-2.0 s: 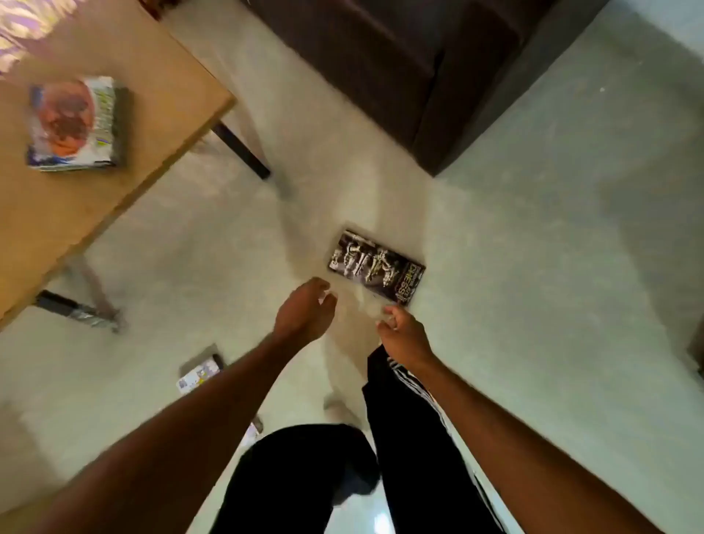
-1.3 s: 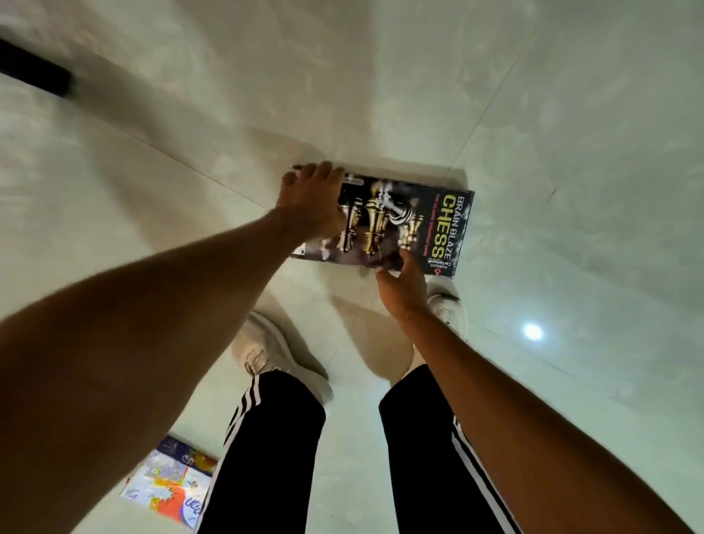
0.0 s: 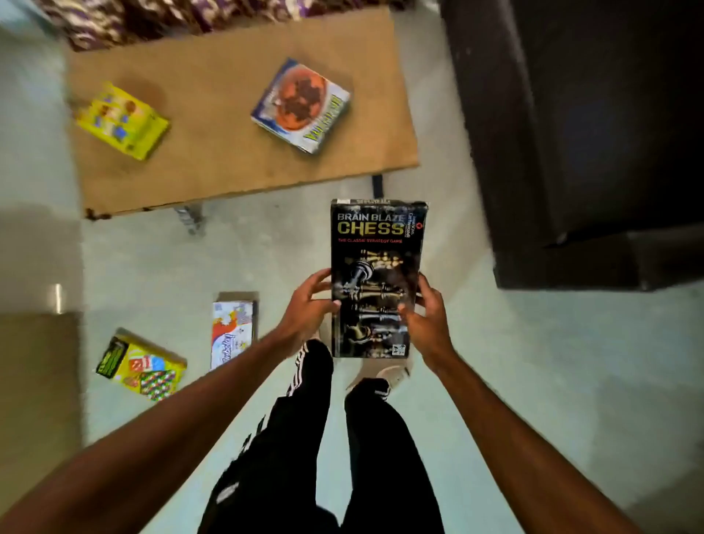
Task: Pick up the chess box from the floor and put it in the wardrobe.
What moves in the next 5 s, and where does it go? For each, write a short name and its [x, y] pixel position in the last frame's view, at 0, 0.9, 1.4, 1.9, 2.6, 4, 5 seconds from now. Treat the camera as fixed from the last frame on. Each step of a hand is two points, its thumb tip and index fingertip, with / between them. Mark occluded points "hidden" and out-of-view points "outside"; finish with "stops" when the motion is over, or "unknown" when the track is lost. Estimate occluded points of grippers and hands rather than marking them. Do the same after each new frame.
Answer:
black chess game box: [375, 280] outside outside outside outside outside outside
left hand: [335, 311]/[335, 273] outside outside outside outside outside outside
right hand: [403, 308]/[419, 275] outside outside outside outside outside outside

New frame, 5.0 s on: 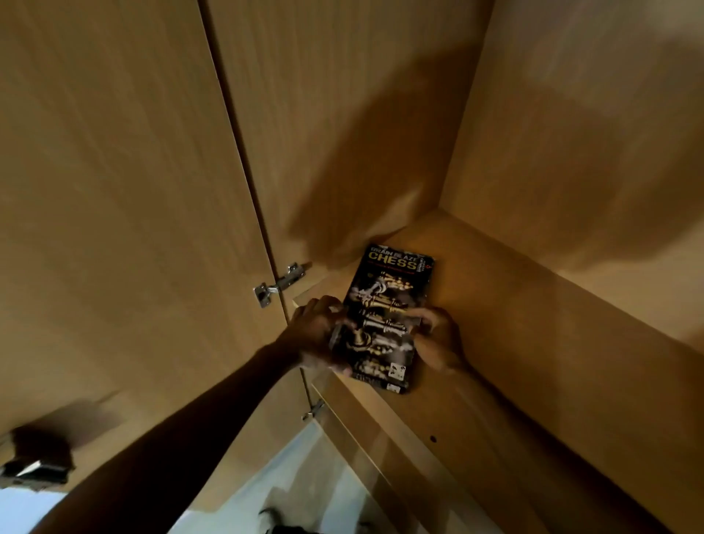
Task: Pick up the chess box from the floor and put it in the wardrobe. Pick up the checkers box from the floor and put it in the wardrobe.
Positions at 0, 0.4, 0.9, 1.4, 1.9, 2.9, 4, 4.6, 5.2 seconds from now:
black chess game box: [383, 315] [382, 279] [385, 273] hidden hidden hidden hidden hidden hidden
left hand: [350, 370]/[356, 325] [313, 331]/[335, 292] [325, 330]/[324, 293] [179, 506]/[175, 476] outside unknown
right hand: [410, 334]/[405, 317] [373, 349]/[352, 317] [367, 333]/[357, 304] [251, 443]/[243, 426] outside unknown

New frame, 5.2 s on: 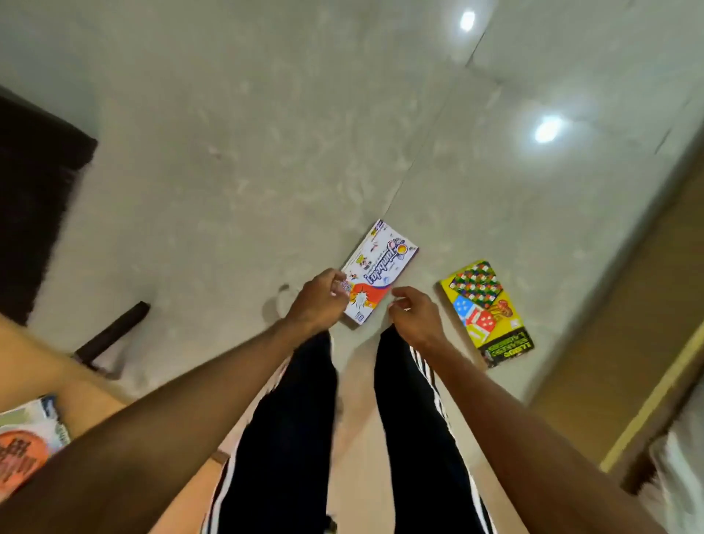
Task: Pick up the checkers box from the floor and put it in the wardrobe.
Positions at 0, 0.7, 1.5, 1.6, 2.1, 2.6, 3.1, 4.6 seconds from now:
white Tambola game box: [374, 271] [373, 265] [460, 296] [490, 341] outside outside outside outside
left hand: [344, 296]/[348, 283] [357, 269]/[354, 256] [395, 315]/[426, 250] [426, 379]/[473, 293] outside unknown
right hand: [396, 308]/[389, 296] [364, 284]/[371, 276] [437, 418]/[509, 370] [467, 512]/[564, 471] outside outside unknown

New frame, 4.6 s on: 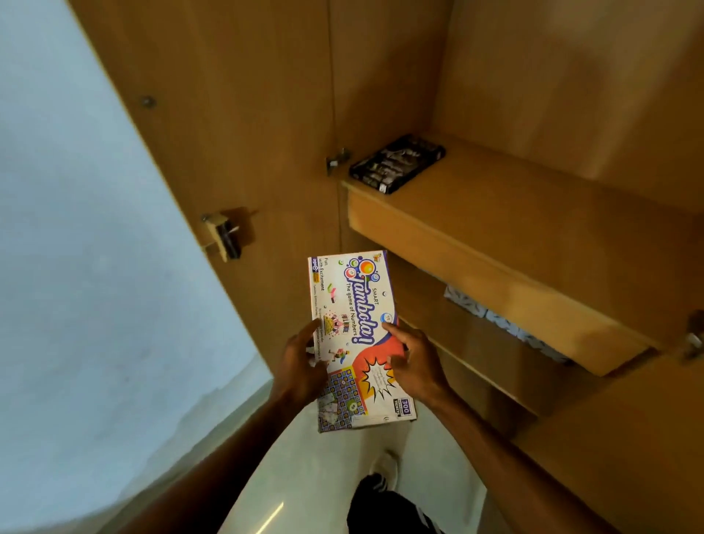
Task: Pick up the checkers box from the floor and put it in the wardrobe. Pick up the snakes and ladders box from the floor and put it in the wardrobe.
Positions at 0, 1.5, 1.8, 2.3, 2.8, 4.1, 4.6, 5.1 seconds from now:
white Tambola game box: [359, 339] [398, 181] [396, 181] [394, 165] [394, 165] hidden hidden hidden
left hand: [330, 360]/[328, 323] [365, 161]/[379, 148] [366, 166]/[377, 148] [362, 209]/[360, 200] [306, 356]/[298, 346] unknown
right hand: [393, 357]/[383, 322] [408, 166]/[399, 158] [403, 168]/[393, 157] [398, 193]/[391, 186] [330, 308]/[314, 306] unknown

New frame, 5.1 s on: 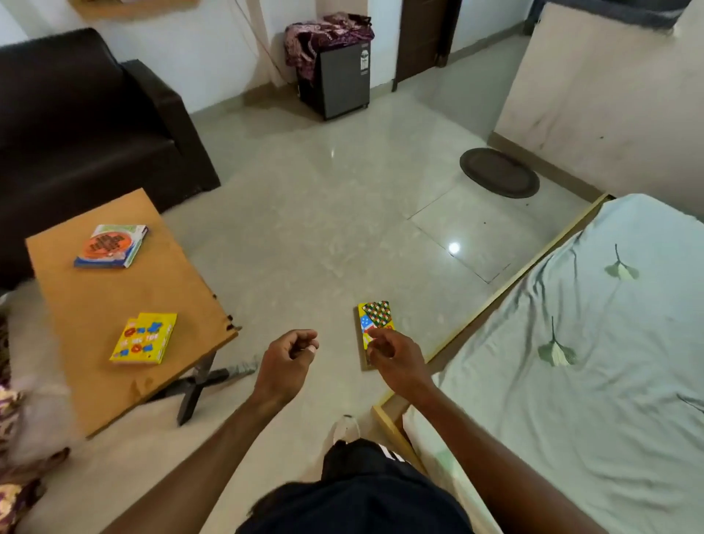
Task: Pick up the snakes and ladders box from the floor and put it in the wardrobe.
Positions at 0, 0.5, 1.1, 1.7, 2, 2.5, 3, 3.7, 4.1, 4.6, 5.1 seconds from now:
yellow Ludo snakes and ladders box: [377, 330] [377, 330] [377, 330] [380, 331] [376, 320] [399, 298] [401, 245] [281, 427] outside outside hidden
left hand: [312, 347]/[318, 336] [384, 209]/[392, 207] [413, 259]/[415, 264] [377, 307]/[381, 307] [373, 309]/[377, 309] [388, 282]/[401, 280] [400, 207]/[418, 220] [298, 380]/[317, 407] outside outside unknown
right hand: [370, 350]/[367, 335] [419, 245]/[424, 240] [394, 287]/[398, 289] [367, 324]/[372, 330] [373, 323]/[377, 330] [388, 307]/[400, 317] [376, 256]/[391, 275] [242, 436]/[234, 487] outside unknown

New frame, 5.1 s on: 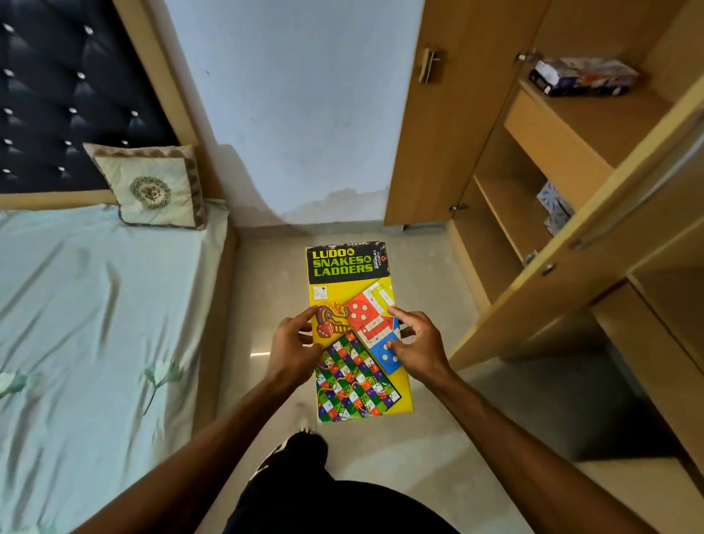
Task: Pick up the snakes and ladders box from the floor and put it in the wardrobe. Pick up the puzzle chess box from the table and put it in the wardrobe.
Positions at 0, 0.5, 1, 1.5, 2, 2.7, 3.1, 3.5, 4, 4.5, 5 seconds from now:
yellow Ludo snakes and ladders box: [356, 330] [386, 203] [469, 154] [537, 117] [575, 91] [581, 77] [586, 69] [578, 69] [578, 69] hidden hidden
left hand: [332, 337]/[320, 307] [369, 178]/[364, 160] [463, 114]/[467, 103] [539, 68]/[545, 61] [582, 49]/[589, 43] [543, 52]/[566, 37] [546, 61]/[551, 50] [490, 105]/[491, 99] [403, 120]/[402, 114] [278, 158]/[271, 152] [167, 282]/[149, 286]
right hand: [391, 341]/[391, 309] [407, 193]/[414, 175] [488, 139]/[497, 123] [559, 99]/[569, 84] [599, 68]/[604, 62] [572, 69]/[568, 57] [575, 63]/[578, 52] [528, 93]/[526, 87] [431, 110]/[426, 107] [298, 133]/[290, 131] [156, 245]/[145, 251]

